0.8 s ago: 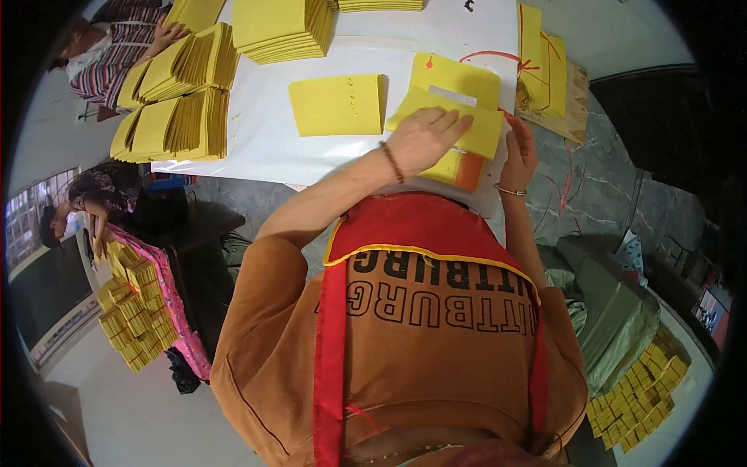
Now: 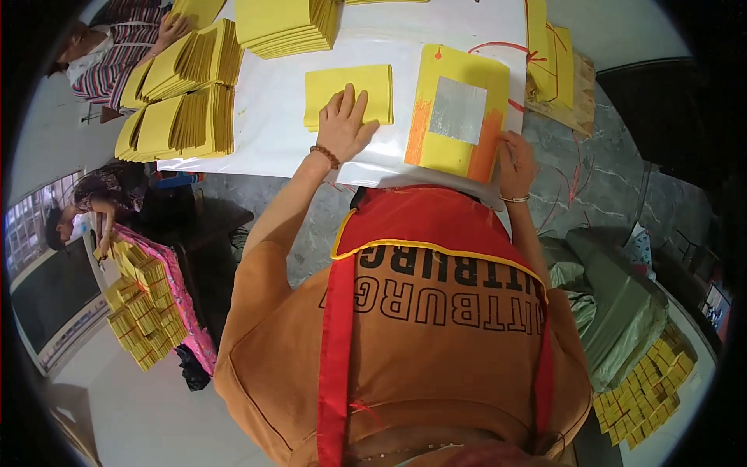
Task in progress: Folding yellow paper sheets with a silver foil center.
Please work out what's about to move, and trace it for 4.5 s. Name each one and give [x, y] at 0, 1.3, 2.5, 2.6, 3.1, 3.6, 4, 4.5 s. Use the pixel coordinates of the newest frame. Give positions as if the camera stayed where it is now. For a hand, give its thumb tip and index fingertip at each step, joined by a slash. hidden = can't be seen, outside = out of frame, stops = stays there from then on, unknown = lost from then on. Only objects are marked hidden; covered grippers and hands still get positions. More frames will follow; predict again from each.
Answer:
yellow paper sheet with silver foil: [458, 111] [481, 125] [479, 144] [475, 142] [467, 117] stops
left hand: [371, 127]/[368, 96] [437, 149]/[436, 145] [412, 147]/[435, 143] [418, 156]/[434, 151] [420, 125]/[420, 118] [424, 122]/[409, 87] [469, 162]/[484, 130] [462, 153]/[469, 116]
right hand: [504, 142]/[503, 135] [489, 140]/[485, 136] [490, 173]/[486, 157] [485, 178]/[482, 161] [488, 139]/[502, 118] [487, 139]/[491, 127] [487, 137]/[491, 127] [473, 129]/[481, 106]

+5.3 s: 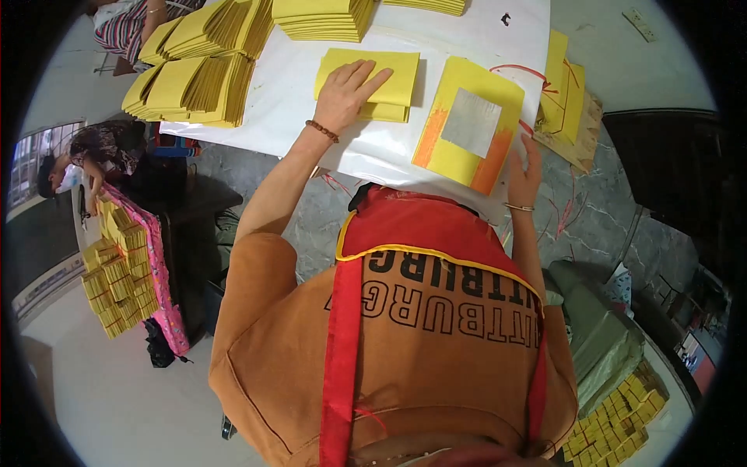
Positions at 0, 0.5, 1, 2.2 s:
left hand: [364, 89]/[388, 68] [379, 121]/[387, 93] [392, 99]/[396, 86] [447, 146]/[444, 146]
right hand: [516, 152]/[527, 136] [501, 156]/[505, 145] [486, 164]/[487, 153] [504, 157]/[489, 150]

